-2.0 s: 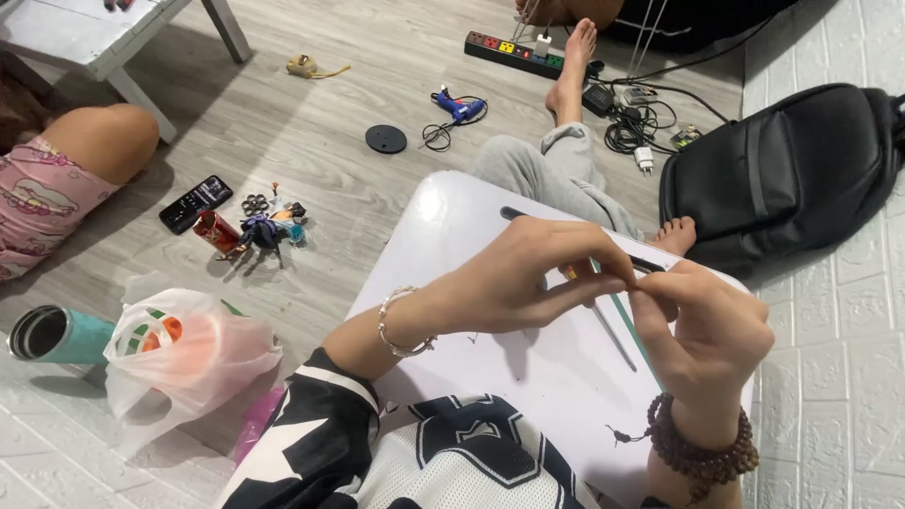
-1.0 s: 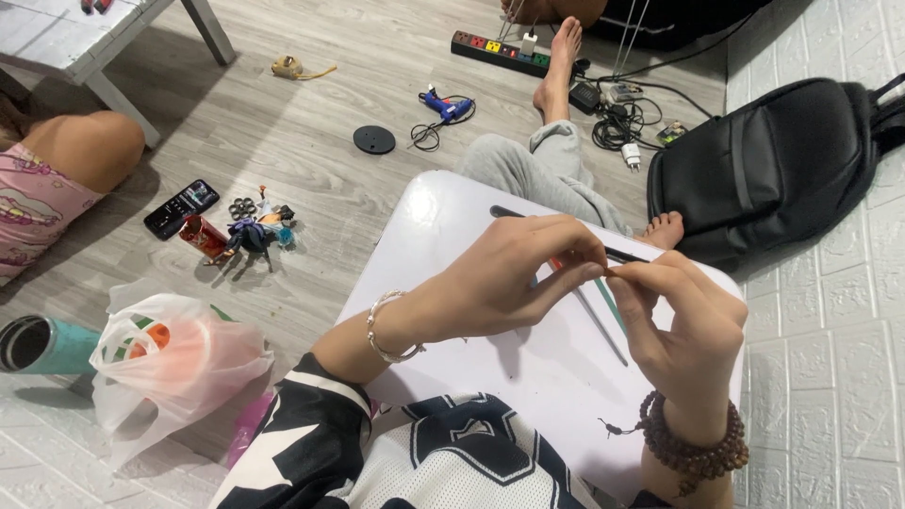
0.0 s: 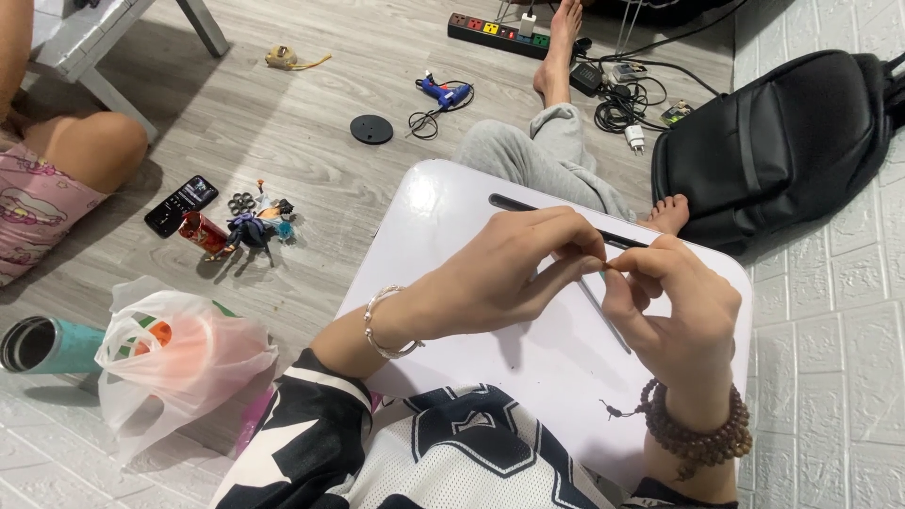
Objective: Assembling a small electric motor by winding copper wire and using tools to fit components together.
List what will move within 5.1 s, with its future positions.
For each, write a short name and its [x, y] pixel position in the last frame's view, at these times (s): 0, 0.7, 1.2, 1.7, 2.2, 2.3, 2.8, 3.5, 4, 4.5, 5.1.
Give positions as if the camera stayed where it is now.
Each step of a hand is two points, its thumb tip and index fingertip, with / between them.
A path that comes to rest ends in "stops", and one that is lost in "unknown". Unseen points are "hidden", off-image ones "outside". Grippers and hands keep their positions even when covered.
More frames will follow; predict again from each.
small copper wire coil: [607, 264] [613, 255] [617, 252] [614, 261] [609, 272] hidden hidden hidden [602, 270] [605, 276] [585, 239]
left hand: [597, 264]/[592, 259] [598, 253]/[609, 248] [602, 251]/[610, 246] [606, 263]/[616, 256] [598, 264]/[611, 270] [593, 264]/[604, 271] [567, 264]/[573, 273] [592, 265]/[605, 266] [592, 266]/[601, 263] [593, 273]/[601, 275] [569, 242]/[579, 238]
right hand: [614, 264]/[622, 269] [608, 257]/[613, 249] [608, 256]/[616, 250] [607, 262]/[610, 259] [611, 275]/[607, 268] [608, 277]/[602, 272] [592, 276]/[585, 274] [592, 275]/[594, 275] [603, 277]/[600, 277] [607, 282]/[602, 281] [587, 244]/[592, 243]

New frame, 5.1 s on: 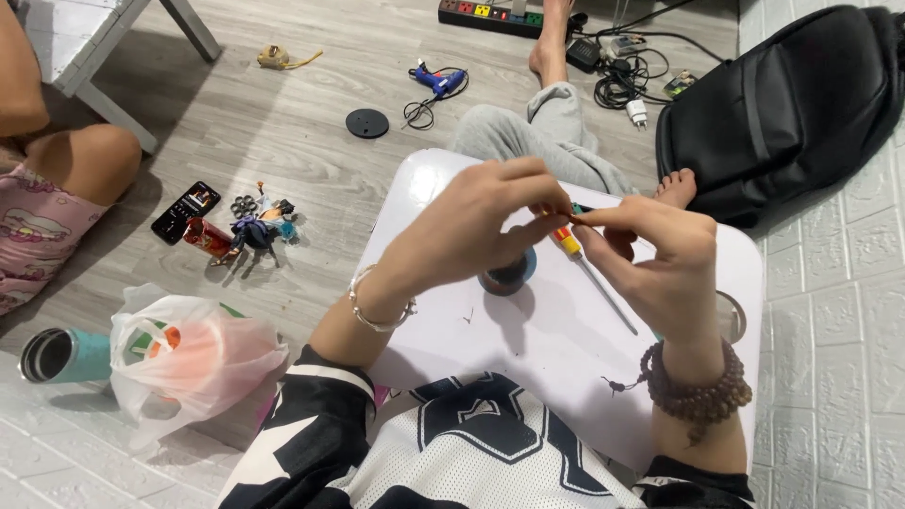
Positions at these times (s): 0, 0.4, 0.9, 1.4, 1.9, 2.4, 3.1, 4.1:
small copper wire coil: [573, 218] [526, 221] [520, 227] [517, 227] [516, 227] [518, 226] hidden [454, 251]
motor armature with black fan: hidden [510, 248] [510, 248] [510, 248] [510, 248] [510, 248] [509, 251] [588, 268]
left hand: [557, 222]/[566, 218] [507, 204]/[510, 199] [510, 222]/[509, 224] [505, 219]/[506, 219] [509, 211]/[508, 206] [518, 232]/[515, 210] [519, 229]/[524, 224] [456, 256]/[460, 253]
right hand: [575, 223]/[580, 222] [539, 222]/[533, 218] [537, 226]/[531, 227] [528, 219]/[525, 229] [527, 219]/[525, 230] [533, 208]/[534, 227] [506, 261]/[530, 253] [566, 276]/[595, 271]

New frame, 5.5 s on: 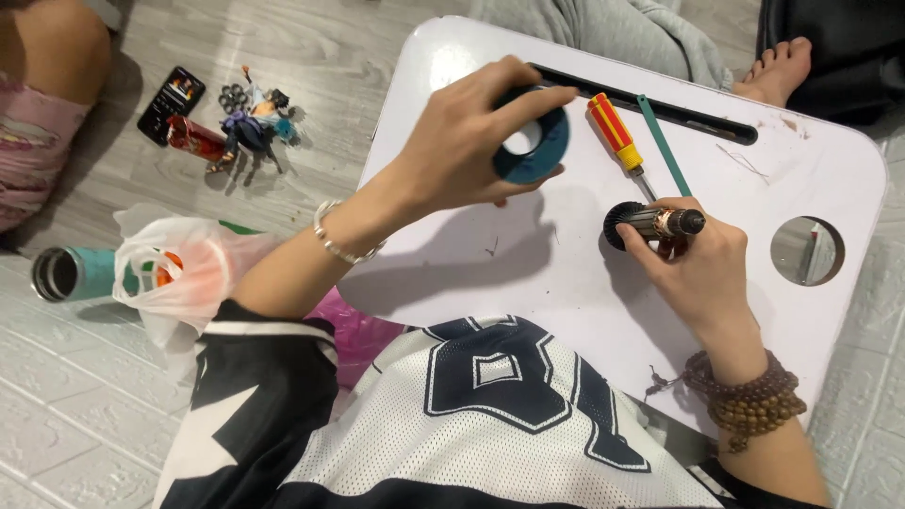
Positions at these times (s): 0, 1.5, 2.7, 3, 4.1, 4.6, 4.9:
small copper wire coil: [501, 202] [501, 202] [501, 202] [501, 202] [489, 180] [592, 147] [766, 184]
motor armature with black fan: [651, 223] [651, 229] [651, 226] [644, 216] [683, 216] [649, 239] [778, 295]
blue spool of copper wire: [526, 139] [510, 162] [518, 187] [493, 89] [469, 94] stops
left hand: [565, 165]/[566, 94] [515, 187]/[536, 127] [514, 210]/[538, 160] [497, 126]/[513, 60] [491, 208]/[507, 199] [576, 157]/[597, 128] [742, 200]/[781, 164]
right hand: [624, 227]/[653, 222] [619, 230]/[648, 218] [623, 228]/[646, 222] [619, 222]/[640, 218] [655, 223]/[660, 192] [640, 254]/[654, 213] [741, 224]/[729, 175]

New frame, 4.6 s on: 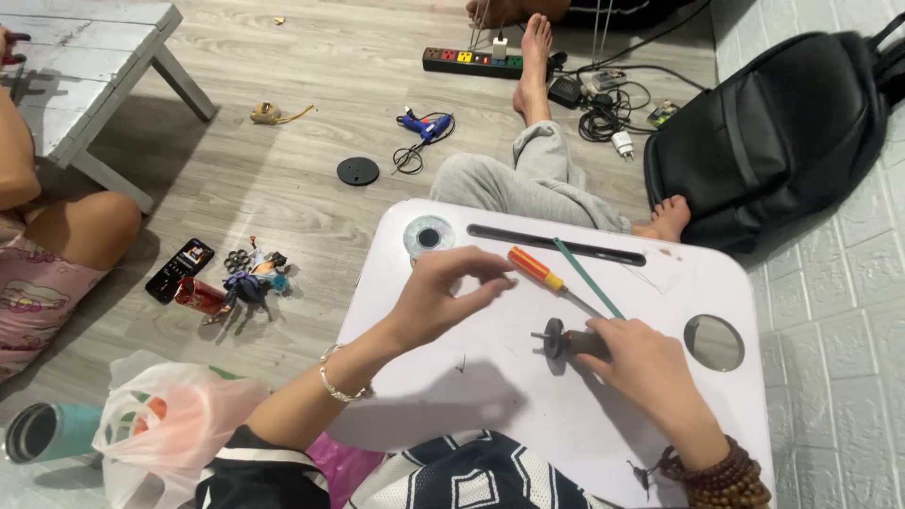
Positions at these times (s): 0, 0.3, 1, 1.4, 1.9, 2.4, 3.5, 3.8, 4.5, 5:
small copper wire coil: [511, 276] [594, 286] [616, 296] [615, 294] [613, 316] [614, 304] [618, 309] [618, 308] [608, 303] [566, 267]
motor armature with black fan: [580, 344] [599, 344] stops
left hand: [505, 283]/[515, 264] [586, 297]/[599, 275] [616, 310]/[612, 304] [609, 298]/[607, 295] [606, 321]/[598, 316] [597, 306]/[606, 300] [601, 319]/[592, 320] [601, 318]/[583, 328] [593, 309]/[570, 326] [556, 270]/[548, 277]
right hand: [584, 361]/[588, 327] [607, 316]/[595, 287] [625, 303]/[622, 298] [618, 304]/[623, 294] [615, 320]/[621, 315] [621, 309]/[624, 303] [619, 310]/[627, 306] [625, 312]/[632, 311] [618, 306]/[621, 309] [592, 314]/[594, 287]

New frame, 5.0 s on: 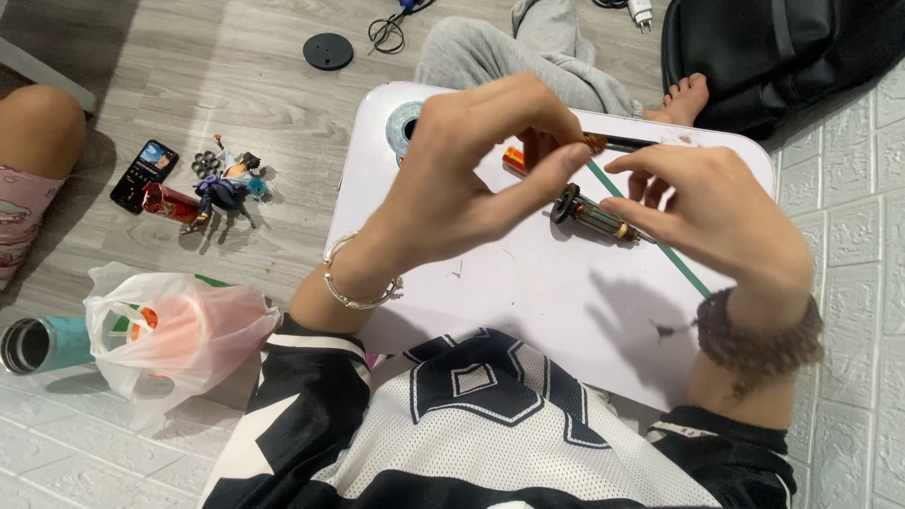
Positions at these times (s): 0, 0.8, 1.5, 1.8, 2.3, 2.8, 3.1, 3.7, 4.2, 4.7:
small copper wire coil: [594, 143] [592, 129] [612, 174] [602, 149] [604, 158] [605, 189] [611, 205] [610, 212] [603, 216] [598, 220]
motor armature with black fan: [594, 218] [616, 214] [785, 199] [736, 182] [622, 214] [624, 212] [623, 216] [620, 227] [612, 229] [607, 232]
left hand: [583, 147]/[571, 158] [584, 136]/[578, 129] [609, 175]/[610, 169] [595, 150]/[600, 141] [585, 155]/[601, 149] [602, 201]/[621, 174] [606, 214]/[629, 186] [608, 229]/[626, 196] [607, 228]/[616, 200] [605, 231]/[609, 203]
right hand: [606, 208]/[609, 178] [591, 256]/[595, 208] [875, 190]/[769, 152] [747, 198]/[686, 168] [601, 243]/[611, 206] [599, 245]/[610, 208] [596, 249]/[607, 207] [589, 258]/[603, 217] [575, 261]/[588, 208] [575, 262]/[591, 214]

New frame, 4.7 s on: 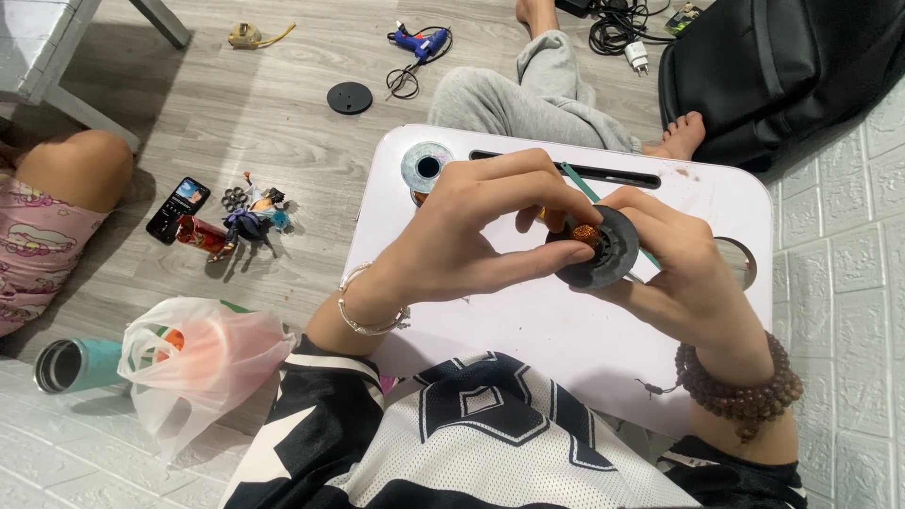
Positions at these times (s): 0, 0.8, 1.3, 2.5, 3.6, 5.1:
small copper wire coil: [584, 236] [580, 240] [580, 242] [349, 251] [470, 200] [471, 204]
motor armature with black fan: [597, 249] [594, 252] [592, 252] [657, 201] [495, 217] [483, 223]
left hand: [589, 244]/[591, 219] [585, 254]/[587, 229] [587, 260]/[584, 230] [330, 243]/[328, 226] [467, 209]/[469, 180] [477, 221]/[472, 198]
right hand: [569, 277]/[583, 234] [569, 282]/[577, 248] [567, 280]/[575, 247] [646, 215]/[629, 200] [476, 231]/[483, 221] [460, 240]/[466, 224]

